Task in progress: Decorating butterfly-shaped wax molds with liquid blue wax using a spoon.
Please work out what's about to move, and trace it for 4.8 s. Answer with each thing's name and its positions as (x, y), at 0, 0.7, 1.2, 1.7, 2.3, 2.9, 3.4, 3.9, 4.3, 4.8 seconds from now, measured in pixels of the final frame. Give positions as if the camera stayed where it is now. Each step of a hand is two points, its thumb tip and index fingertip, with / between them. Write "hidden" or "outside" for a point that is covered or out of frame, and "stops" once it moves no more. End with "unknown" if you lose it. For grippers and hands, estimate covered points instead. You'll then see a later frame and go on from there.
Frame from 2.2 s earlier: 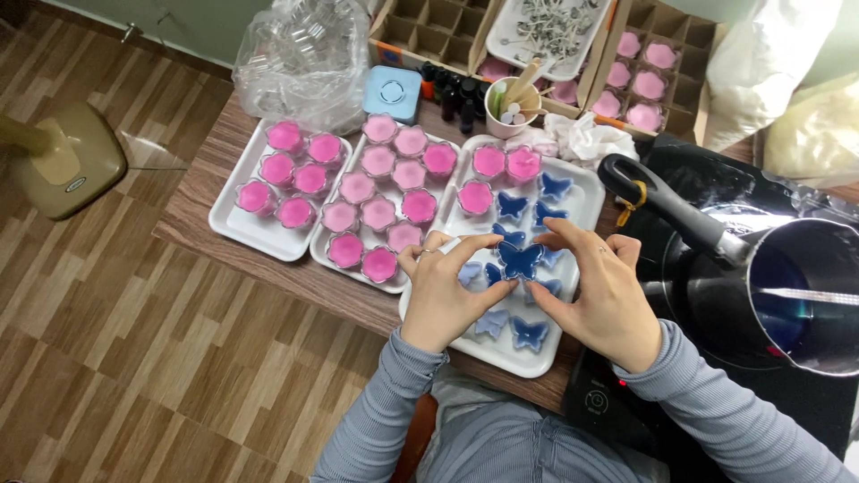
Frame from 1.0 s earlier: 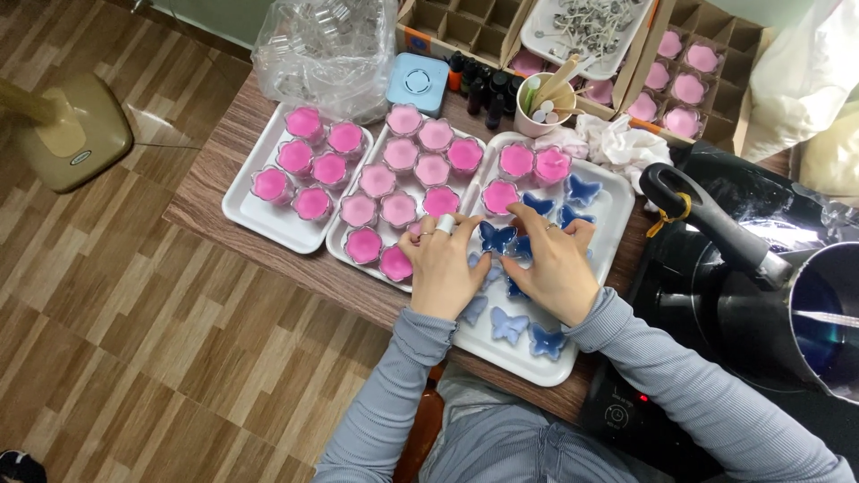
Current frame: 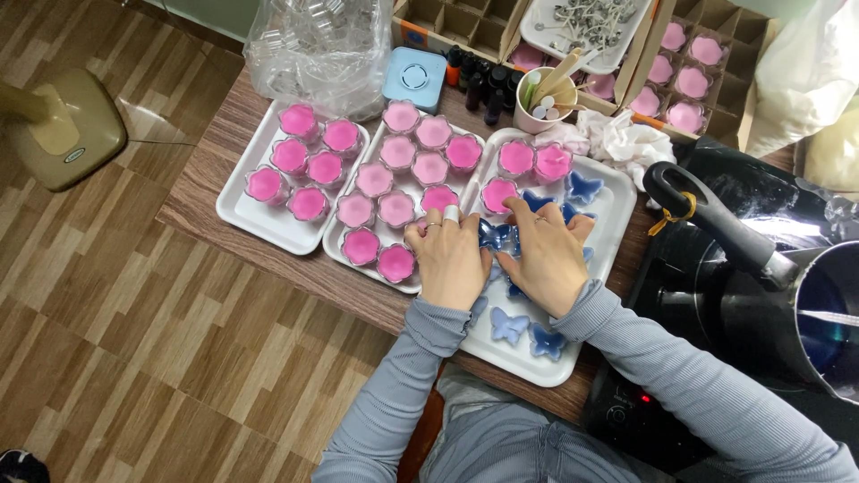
blue butterfly mold: (493, 271) (493, 271) (493, 271) (493, 271) (483, 274) (567, 314) (846, 398) outside outside outside
metal spoon: (831, 318) (831, 318) (831, 318) (831, 318) (831, 318) (831, 318) (831, 318) (831, 318) (817, 325) (838, 340)
left hand: (482, 250)/(474, 222) (478, 245)/(472, 228) (481, 247)/(470, 219) (480, 275)/(460, 269) (474, 289)/(461, 255) (550, 326)/(547, 275) (738, 400)/(762, 272) (810, 399)/(831, 277) (796, 357)/(800, 248) (780, 326)/(784, 237)
right hand: (499, 257)/(509, 203) (499, 256)/(511, 200) (500, 256)/(507, 206) (487, 292)/(489, 250) (488, 294)/(489, 242) (569, 336)/(579, 266) (769, 411)/(838, 336) outside outside outside

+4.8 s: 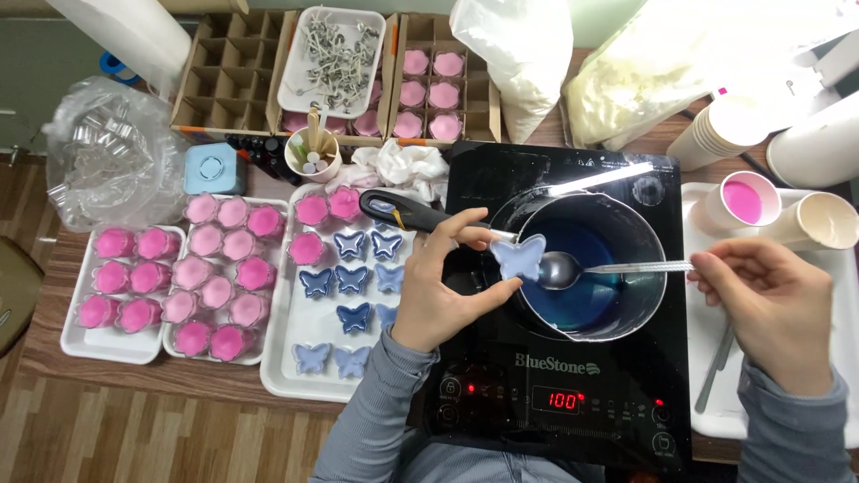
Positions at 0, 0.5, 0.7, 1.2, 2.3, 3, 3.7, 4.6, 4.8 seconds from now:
blue butterfly mold: (518, 258) (523, 248) (527, 249) (547, 256) (521, 244) (567, 273) (572, 270) (533, 256) (528, 254)
metal spoon: (628, 268) (640, 281) (661, 283) (640, 295) (677, 259) (691, 241) (701, 245) (658, 238) (640, 245)
left hand: (515, 286)/(482, 212) (520, 274)/(479, 208) (524, 276)/(481, 209) (543, 285)/(502, 222) (520, 269)/(481, 218) (564, 296)/(534, 238) (573, 294)/(541, 234) (531, 282)/(495, 231) (529, 280)/(490, 229)
right hand: (701, 261)/(704, 256) (720, 289)/(720, 273) (749, 274)/(741, 260) (712, 271)/(703, 262) (792, 252)/(783, 258) (830, 221)/(814, 229) (858, 241)/(825, 253) (754, 234)/(750, 236) (723, 241)/(724, 243)

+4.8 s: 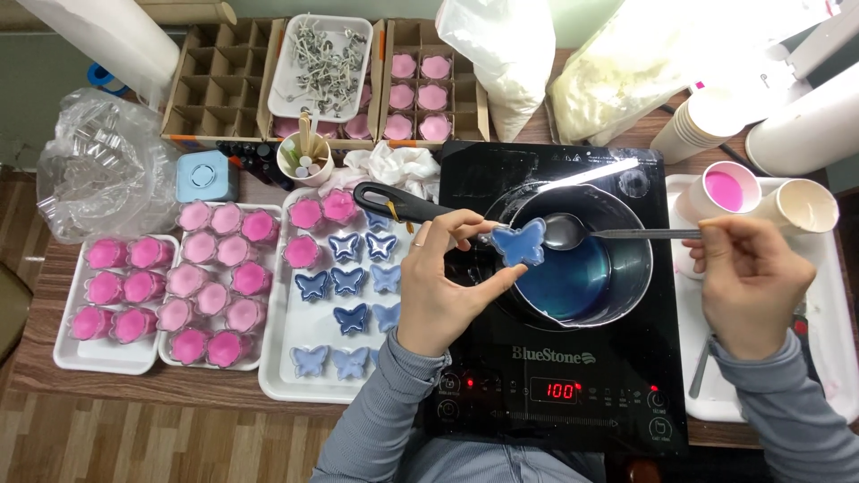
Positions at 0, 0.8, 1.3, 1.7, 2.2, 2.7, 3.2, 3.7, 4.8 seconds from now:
blue butterfly mold: (518, 243) (516, 241) (518, 244) (538, 250) (554, 253) (553, 256) (551, 257) (533, 251) (534, 243)
metal spoon: (628, 233) (602, 266) (639, 241) (689, 212) (668, 223) (682, 230) (693, 223) (647, 220) (609, 262)
left hand: (521, 270)/(480, 220) (518, 269)/(480, 221) (520, 273)/(482, 225) (540, 278)/(503, 228) (556, 281)/(517, 220) (556, 280)/(516, 219) (552, 284)/(512, 226) (534, 278)/(489, 223) (533, 272)/(481, 221)
right hand: (707, 226)/(709, 228) (675, 255)/(668, 249) (730, 232)/(723, 235) (816, 197)/(803, 208) (802, 195)/(789, 194) (825, 219)/(805, 229) (846, 232)/(814, 237) (749, 196)/(746, 203) (697, 242)/(687, 239)

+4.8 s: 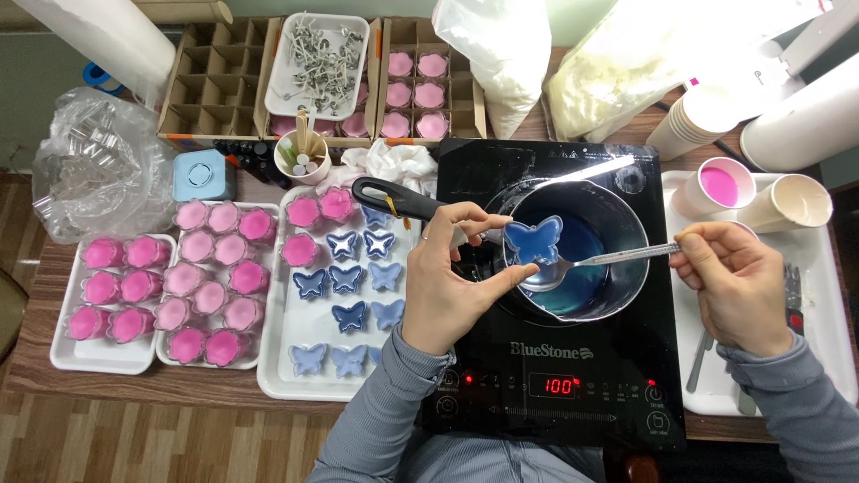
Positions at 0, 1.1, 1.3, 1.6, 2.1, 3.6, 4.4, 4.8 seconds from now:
blue butterfly mold: (533, 240) (544, 254) (545, 254) (544, 254) (545, 251) (528, 258) (497, 269) (457, 285)
metal spoon: (607, 259) (664, 214) (664, 217) (676, 220) (687, 204) (607, 224) stops
left hand: (531, 270)/(480, 219) (547, 276)/(499, 222) (548, 278)/(499, 223) (547, 279)/(499, 224) (545, 279)/(498, 225) (529, 286)/(482, 234) (497, 297)/(450, 250) (459, 314)/(412, 267)
right hand: (692, 240)/(683, 237) (799, 180)/(786, 186) (804, 187)/(789, 193) (828, 196)/(804, 213) (827, 175)/(803, 186) (664, 217)/(678, 201) (524, 294)/(531, 209) (490, 310)/(488, 223)

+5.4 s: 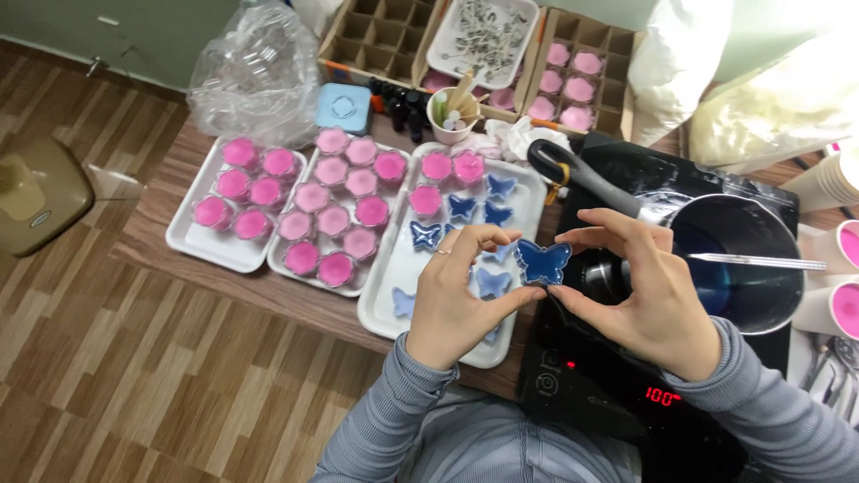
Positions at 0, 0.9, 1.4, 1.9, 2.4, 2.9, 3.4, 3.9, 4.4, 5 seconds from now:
blue butterfly mold: (542, 262) (425, 246) (410, 250) stops
light blue butterfly mold: (405, 303) (405, 303) (405, 303) (405, 303) (405, 303) (405, 303) (405, 303) (408, 291) (432, 280) (555, 251)
left hand: (539, 296)/(508, 235) (430, 289)/(395, 236) (420, 282)/(382, 237) (426, 283)/(384, 239) (429, 281)/(383, 237) (432, 279)/(383, 236) (414, 283)/(378, 249) (402, 306)/(388, 261) (433, 296)/(414, 248) (550, 276)/(532, 210)
right hand: (558, 292)/(587, 212) (438, 275)/(447, 209) (422, 273)/(422, 219) (417, 275)/(418, 224) (416, 272)/(417, 223) (416, 274)/(418, 225) (421, 277)/(414, 233) (411, 311)/(403, 261) (444, 301)/(440, 241) (707, 278)/(745, 247)

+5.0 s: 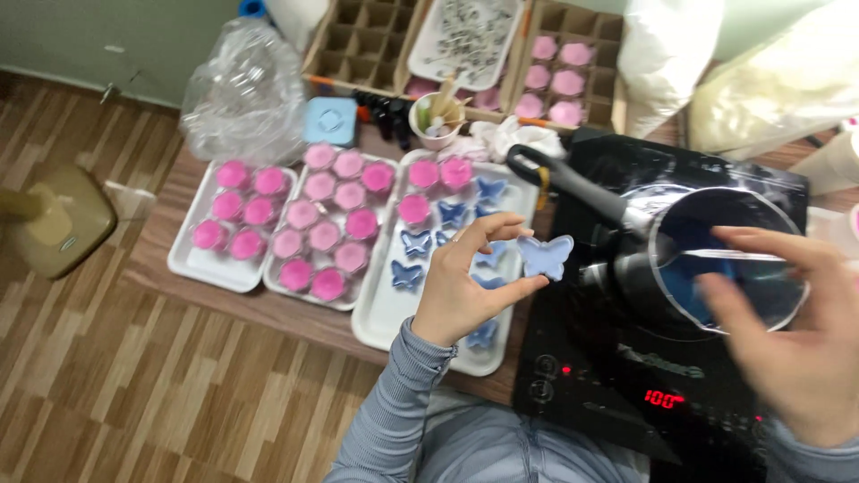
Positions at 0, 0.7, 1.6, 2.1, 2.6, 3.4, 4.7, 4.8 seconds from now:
light blue butterfly mold: (545, 256) (616, 241) (637, 230) (647, 229) (655, 232) (637, 221) (694, 226) (700, 230)
metal spoon: (732, 255) (732, 255) (714, 252) (747, 256) (753, 283) (725, 273) (796, 238) (794, 238)
left hand: (540, 283)/(518, 216) (605, 267)/(604, 203) (625, 259)/(617, 200) (634, 259)/(626, 198) (643, 262)/(637, 203) (630, 246)/(620, 196) (682, 257)/(667, 184) (691, 259)/(676, 186)
right hand: (705, 279)/(745, 245) (817, 251)/(818, 253) (798, 257)/(798, 245) outside/(843, 242) (848, 253)/(833, 248) (836, 270)/(820, 271) outside outside

